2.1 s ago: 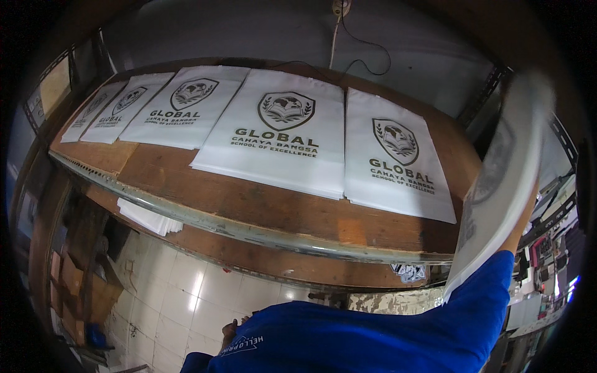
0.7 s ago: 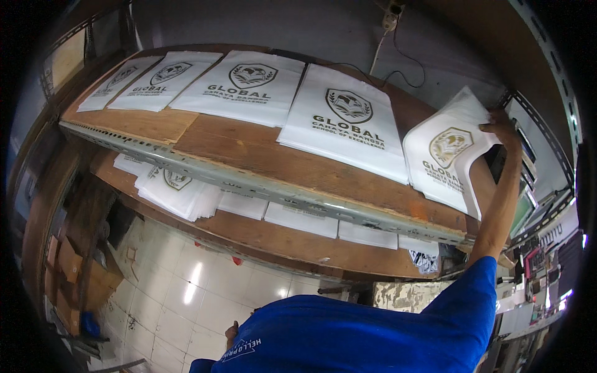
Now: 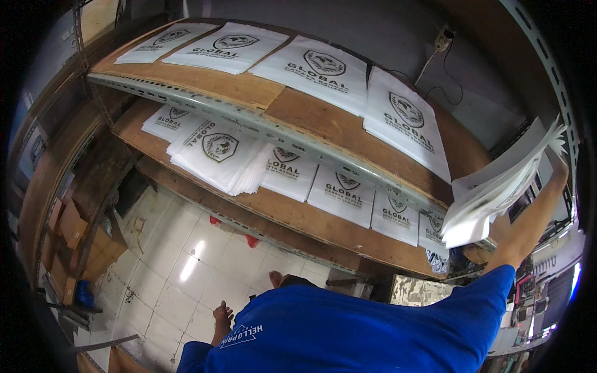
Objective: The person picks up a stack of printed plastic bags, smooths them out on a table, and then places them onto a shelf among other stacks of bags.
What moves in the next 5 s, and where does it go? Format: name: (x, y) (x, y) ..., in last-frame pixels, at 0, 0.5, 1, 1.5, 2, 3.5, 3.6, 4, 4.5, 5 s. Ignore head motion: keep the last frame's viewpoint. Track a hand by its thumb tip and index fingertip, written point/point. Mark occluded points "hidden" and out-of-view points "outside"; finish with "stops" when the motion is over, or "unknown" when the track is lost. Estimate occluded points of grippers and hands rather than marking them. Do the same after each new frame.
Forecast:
stack of white printed plastic bags: (499, 186) (427, 137) (409, 130) (412, 132) (453, 133) (339, 92) (340, 93) (342, 91) (381, 80) (268, 41)
left hand: (222, 299)/(226, 304) (238, 304)/(229, 305) (234, 298)/(242, 311) (224, 299)/(232, 306) (205, 298)/(213, 303) (185, 271)/(193, 279) (185, 270)/(192, 279) (178, 264)/(187, 274) (161, 256)/(168, 264) (159, 276)/(159, 279)
right hand: (544, 132)/(548, 118) (454, 93)/(451, 77) (412, 101)/(408, 89) (420, 100)/(416, 83) (505, 92)/(512, 74) (339, 60)/(338, 48) (339, 61)/(340, 48) (347, 55)/(342, 45) (426, 20)/(430, 2) outside

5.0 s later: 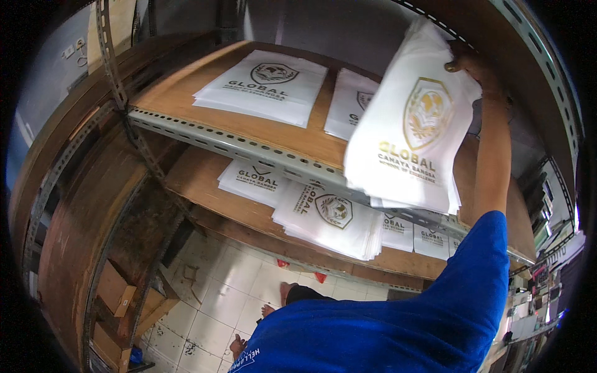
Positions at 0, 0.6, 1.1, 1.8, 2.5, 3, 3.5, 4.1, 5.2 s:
stack of white printed plastic bags: (418, 121) (384, 126) (388, 131) (412, 121) (301, 102) (311, 106) (282, 76) outside (441, 363)
left hand: (246, 334)/(241, 336) (227, 310)/(233, 317) (223, 295)/(227, 304) (203, 280)/(207, 289) (192, 286)/(197, 293) (188, 293)/(194, 299) (170, 219)/(194, 220) (356, 302)/(384, 316) (435, 335)/(433, 339)
right hand: (454, 71)/(444, 47) (385, 93)/(380, 76) (386, 98)/(380, 84) (439, 70)/(432, 50) (305, 58)/(306, 46) (305, 70)/(305, 57) (310, 29)/(309, 10) unknown

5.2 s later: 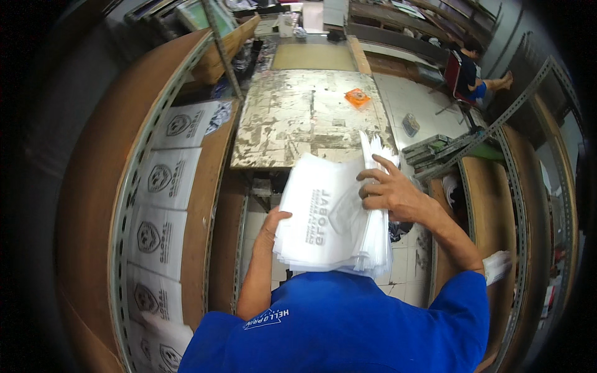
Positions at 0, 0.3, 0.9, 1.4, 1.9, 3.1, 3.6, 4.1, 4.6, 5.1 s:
stack of white printed plastic bags: (334, 213) (326, 150) (314, 137) (313, 142) (317, 130) (315, 138) (314, 98) (320, 100) stops
orange plastic packet: (357, 98) (357, 98) (357, 98) (350, 94) (342, 77) stops
left hand: (290, 214)/(297, 208) (278, 160)/(282, 152) (273, 145)/(272, 139) (278, 139)/(273, 139) (280, 127)/(279, 126) (284, 135)/(278, 132) (274, 106)/(273, 107) (282, 103)/(272, 101) (284, 100)/(277, 99) (282, 103)/(276, 101)
right hand: (379, 206)/(371, 205) (368, 141)/(366, 139) (353, 133)/(349, 129) (358, 109)/(356, 101) (338, 111)/(334, 102) (335, 134)/(350, 126) (355, 103)/(356, 91) (350, 110)/(357, 101) stops

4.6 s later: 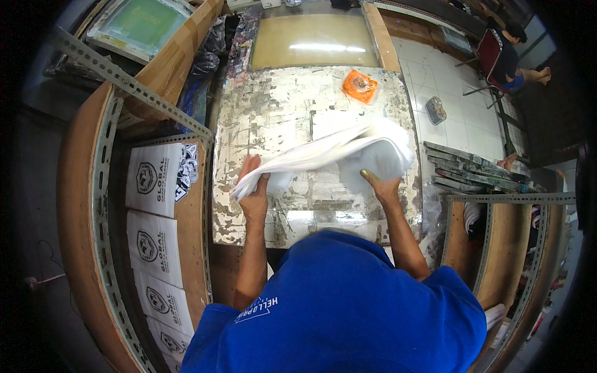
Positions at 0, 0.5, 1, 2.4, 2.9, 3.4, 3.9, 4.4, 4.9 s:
stack of white printed plastic bags: (325, 157) (325, 160) (324, 188) (318, 147) (319, 146) (319, 146) (319, 145) (327, 164) (321, 151)
left hand: (264, 169)/(254, 161) (262, 169)/(253, 162) (279, 181)/(273, 178) (252, 150)/(242, 139) (253, 147)/(243, 134) (256, 149)/(247, 144) (256, 157)/(241, 138) (262, 161)/(254, 151) (258, 159)/(254, 159)
right hand: (365, 167)/(379, 151) (372, 162)/(384, 149) (364, 173)/(371, 156) (366, 170)/(392, 142) (368, 167)/(387, 144) (369, 164)/(386, 144) (370, 162)/(381, 146) (374, 165)/(382, 156) (376, 155)/(383, 150)

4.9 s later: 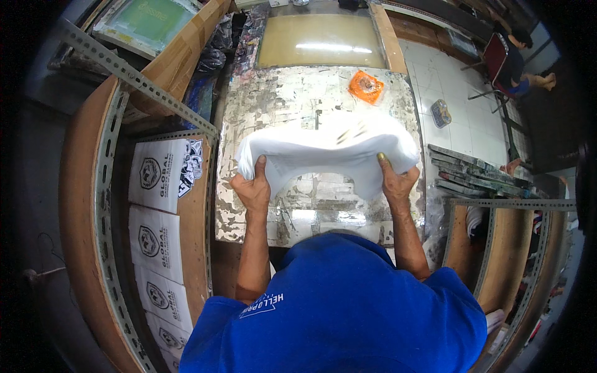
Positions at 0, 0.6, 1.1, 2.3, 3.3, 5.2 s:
stack of white printed plastic bags: (326, 151) (331, 148) (334, 159) (331, 132) (335, 140) (337, 116)
left hand: (263, 157)/(259, 157) (268, 155)/(266, 159) (272, 149)/(267, 146) (274, 157)/(268, 151) (281, 153)/(268, 146) (287, 114)/(277, 106)
right hand: (381, 156)/(388, 151) (388, 160)/(397, 149) (390, 154)/(396, 139) (380, 165)/(394, 150) (385, 164)/(397, 153) (379, 111)/(380, 110)

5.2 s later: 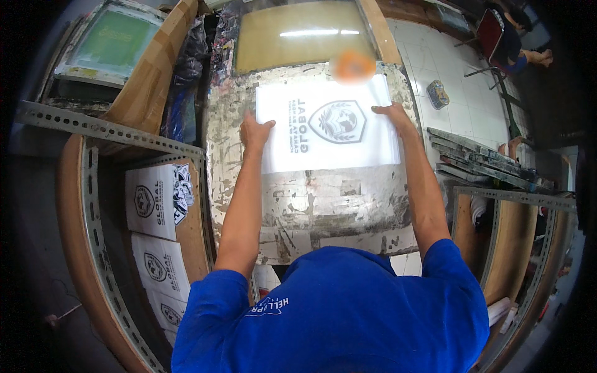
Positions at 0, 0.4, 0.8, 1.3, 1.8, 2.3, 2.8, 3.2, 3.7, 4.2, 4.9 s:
left hand: (274, 122)/(262, 115) (287, 155)/(284, 130) (286, 157)/(280, 128) (289, 162)/(284, 131) (299, 182)/(290, 166) (279, 254)/(265, 249) (312, 310)/(307, 310) (339, 326)/(347, 325) (350, 328)/(353, 325) (339, 356)/(343, 352) outside
right hand: (374, 109)/(375, 106) (376, 108)/(382, 106) (276, 140)/(280, 116) (336, 113)/(350, 95) (316, 195)/(317, 169) (323, 193)/(320, 175) (307, 221)/(303, 202) (251, 306)/(238, 298) (217, 370)/(200, 353) (210, 355)/(195, 350) outside/(205, 369)

